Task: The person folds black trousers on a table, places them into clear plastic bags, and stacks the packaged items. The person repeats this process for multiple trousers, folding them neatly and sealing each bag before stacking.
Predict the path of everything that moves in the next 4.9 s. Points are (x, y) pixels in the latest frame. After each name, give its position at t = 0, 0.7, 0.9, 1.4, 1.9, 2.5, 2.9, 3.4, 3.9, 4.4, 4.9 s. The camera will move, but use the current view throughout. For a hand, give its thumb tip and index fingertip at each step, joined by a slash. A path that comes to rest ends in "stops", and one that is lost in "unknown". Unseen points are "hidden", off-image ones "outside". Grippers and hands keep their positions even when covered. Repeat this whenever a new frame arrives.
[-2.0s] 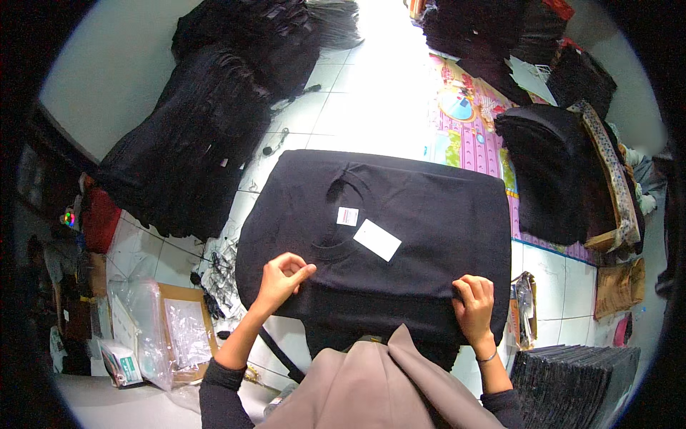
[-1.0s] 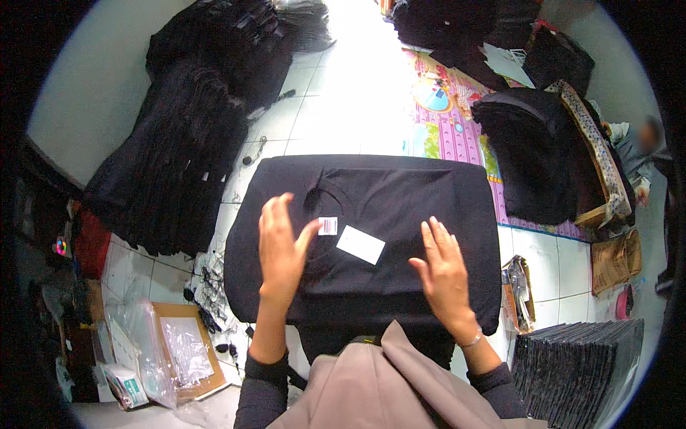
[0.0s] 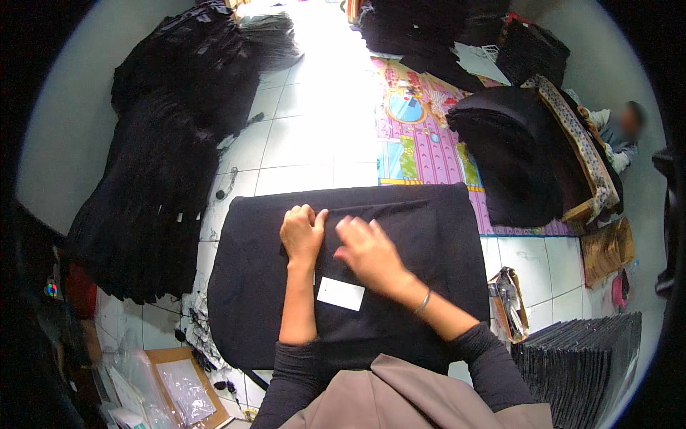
folded black shirt with white tag: (377, 264) (358, 264) (357, 267) (358, 267) (361, 263) (361, 271) (342, 278) (351, 284) stops
left hand: (326, 208)/(310, 221) (296, 285)/(275, 288) (312, 324)/(286, 312) (294, 321)/(317, 309) (291, 322)/(298, 302) (305, 245)/(293, 258) (305, 243)/(298, 259) (148, 369)/(145, 365) (147, 363)/(146, 367) (144, 364)/(143, 369) (136, 376)/(140, 376)
right hand: (339, 254)/(343, 230) (400, 302)/(405, 281) (345, 303)/(335, 275) (315, 267)/(302, 241) (449, 306)/(436, 289) (436, 243)/(442, 233) (319, 256)/(304, 241) (326, 247)/(311, 238) (329, 244)/(315, 235) (328, 245)/(313, 236) (327, 252)/(309, 236)

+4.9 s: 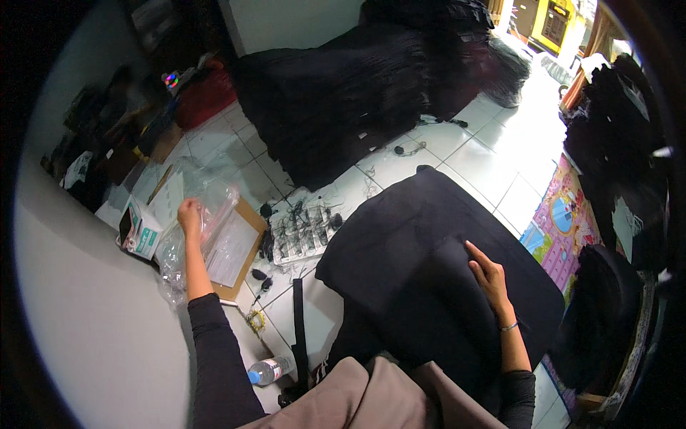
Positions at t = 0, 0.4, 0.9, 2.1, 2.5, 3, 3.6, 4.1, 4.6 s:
folded black shirt with white tag: (461, 297) (484, 304) (500, 358) (467, 344) (456, 345) (457, 346) (454, 300) (481, 287) (484, 279)
clear plastic bag: (198, 231) (265, 211) (412, 243) (463, 266) (454, 278) (440, 279) (445, 266) (476, 285) (480, 277)
left hand: (192, 199)/(195, 202) (303, 164)/(304, 175) (423, 309)/(438, 280) (492, 344)/(511, 317) (425, 264)/(419, 262) (399, 305)/(391, 294) (417, 323)/(411, 337) (432, 332)/(423, 316) (438, 342)/(446, 340)
right hand: (470, 263)/(469, 241) (485, 280)/(485, 252) (520, 336)/(532, 316) (465, 320)/(465, 294) (473, 394)/(493, 376) (488, 402)/(486, 397) (488, 345)/(484, 347) (492, 344)/(502, 345) (422, 342)/(430, 320)

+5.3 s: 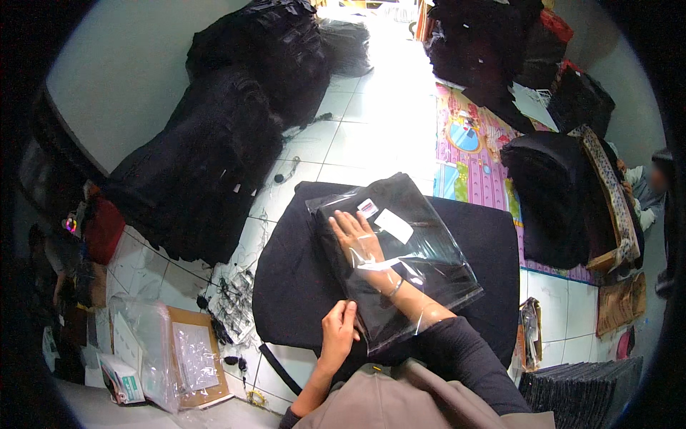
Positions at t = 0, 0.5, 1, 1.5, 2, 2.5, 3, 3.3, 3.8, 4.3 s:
folded black shirt with white tag: (394, 257) (395, 257) (394, 259) (396, 254) (398, 258) (396, 257) (393, 259) (399, 254) (388, 254) (478, 176)
clear plastic bag: (394, 260) (395, 259) (394, 261) (397, 256) (398, 260) (396, 257) (393, 259) (400, 254) (388, 256) (480, 178)
left hand: (354, 302)/(357, 309) (359, 303)/(360, 315) (361, 304)/(360, 314) (330, 211)/(325, 195) (331, 214)/(322, 199) (333, 215)/(320, 197) (336, 218)/(320, 198) (337, 219)/(321, 197) (306, 263)/(286, 246) (306, 265)/(290, 248)
right hand: (341, 238)/(335, 217) (384, 246)/(379, 228) (345, 233)/(334, 208) (335, 235)/(320, 218) (377, 245)/(383, 210) (394, 237)/(402, 214) (435, 284)/(463, 260) (383, 354)/(368, 328) (457, 233)/(463, 234) (471, 190)/(485, 194)

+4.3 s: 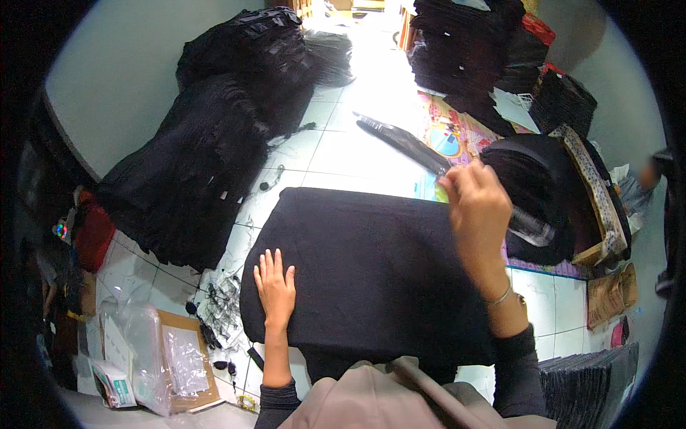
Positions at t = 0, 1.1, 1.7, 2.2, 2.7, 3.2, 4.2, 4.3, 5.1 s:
folded black shirt with white tag: (450, 174) (399, 277) (387, 279) (389, 283) (398, 176) (390, 272) (389, 249) stops
clear plastic bag: (452, 176) (399, 277) (386, 282) (389, 283) (397, 173) (389, 274) (388, 253) stops
left hand: (291, 267)/(275, 251) (363, 354)/(372, 347) (319, 337)/(326, 330) (311, 308)/(310, 314) (281, 74)/(292, 68) (368, 248)/(362, 225) (345, 257)/(329, 240) (354, 262)/(339, 240) (331, 314)/(323, 308)
right hand: (443, 187)/(457, 189) (349, 238)/(350, 211) (448, 261)/(450, 235) (463, 296)/(461, 292) (511, 128)/(510, 128) (433, 238)/(430, 230) (421, 249)/(432, 221) (403, 254)/(413, 226) (339, 321)/(342, 315)

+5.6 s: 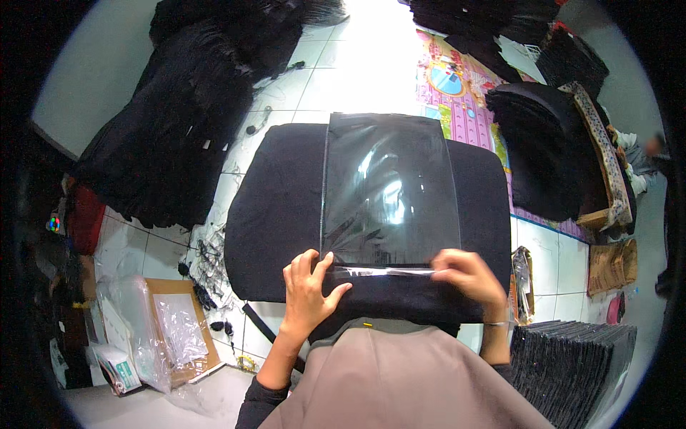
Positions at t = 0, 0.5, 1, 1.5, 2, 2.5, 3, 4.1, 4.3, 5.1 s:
folded black shirt with white tag: (389, 190) (389, 190) (389, 190) (389, 189) (390, 190) (433, 141) (406, 206) (368, 221) (383, 227) (629, 371)
clear plastic bag: (389, 193) (391, 192) (391, 190) (391, 188) (393, 190) (457, 132) (410, 205) (373, 223) (384, 227) (627, 370)
left hand: (342, 282)/(331, 256) (329, 271)/(324, 268) (330, 253)/(324, 253) (318, 270)/(323, 254) (321, 270)/(310, 244) (252, 247)/(238, 233) (373, 262)/(355, 227) (332, 258)/(340, 227) (337, 260)/(343, 240) (356, 244)/(358, 220)
right hand: (443, 279)/(447, 278) (435, 274)/(440, 255) (408, 268)/(420, 260) (466, 268)/(461, 248) (468, 250)/(464, 239) (413, 122)/(405, 85) (397, 250)/(407, 221) (380, 218)/(388, 196) (377, 238)/(377, 208) (610, 390)/(625, 373)

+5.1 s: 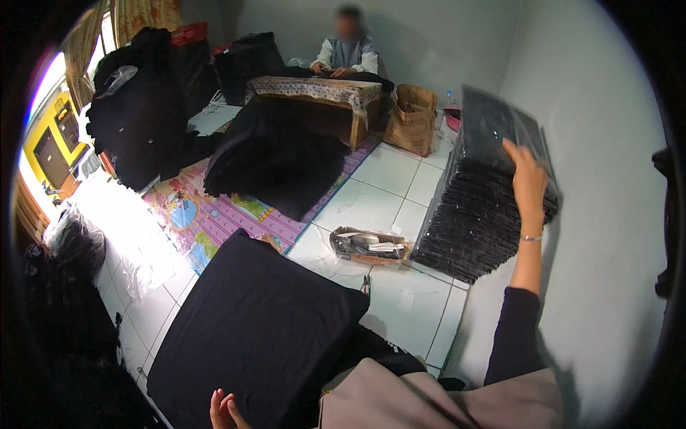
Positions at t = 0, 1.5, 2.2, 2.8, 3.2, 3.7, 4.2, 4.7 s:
folded black shirt with white tag: (504, 137) hidden hidden (372, 206) (372, 206) (372, 206) hidden hidden
clear plastic bag: (504, 137) hidden hidden (372, 206) (372, 206) (372, 206) hidden hidden
unfolded black shirt: (257, 327) (255, 353) (251, 355) (224, 333) (265, 345) (260, 355) (154, 289) (281, 356)
left hand: (231, 402)/(215, 391) outside outside outside outside outside unknown
right hand: (520, 159)/(508, 137) (315, 330)/(304, 311) (336, 289)/(326, 283) (296, 182)/(290, 177) (373, 249)/(365, 244) (378, 255)/(366, 254) (238, 72)/(234, 65) (409, 164)/(398, 163)

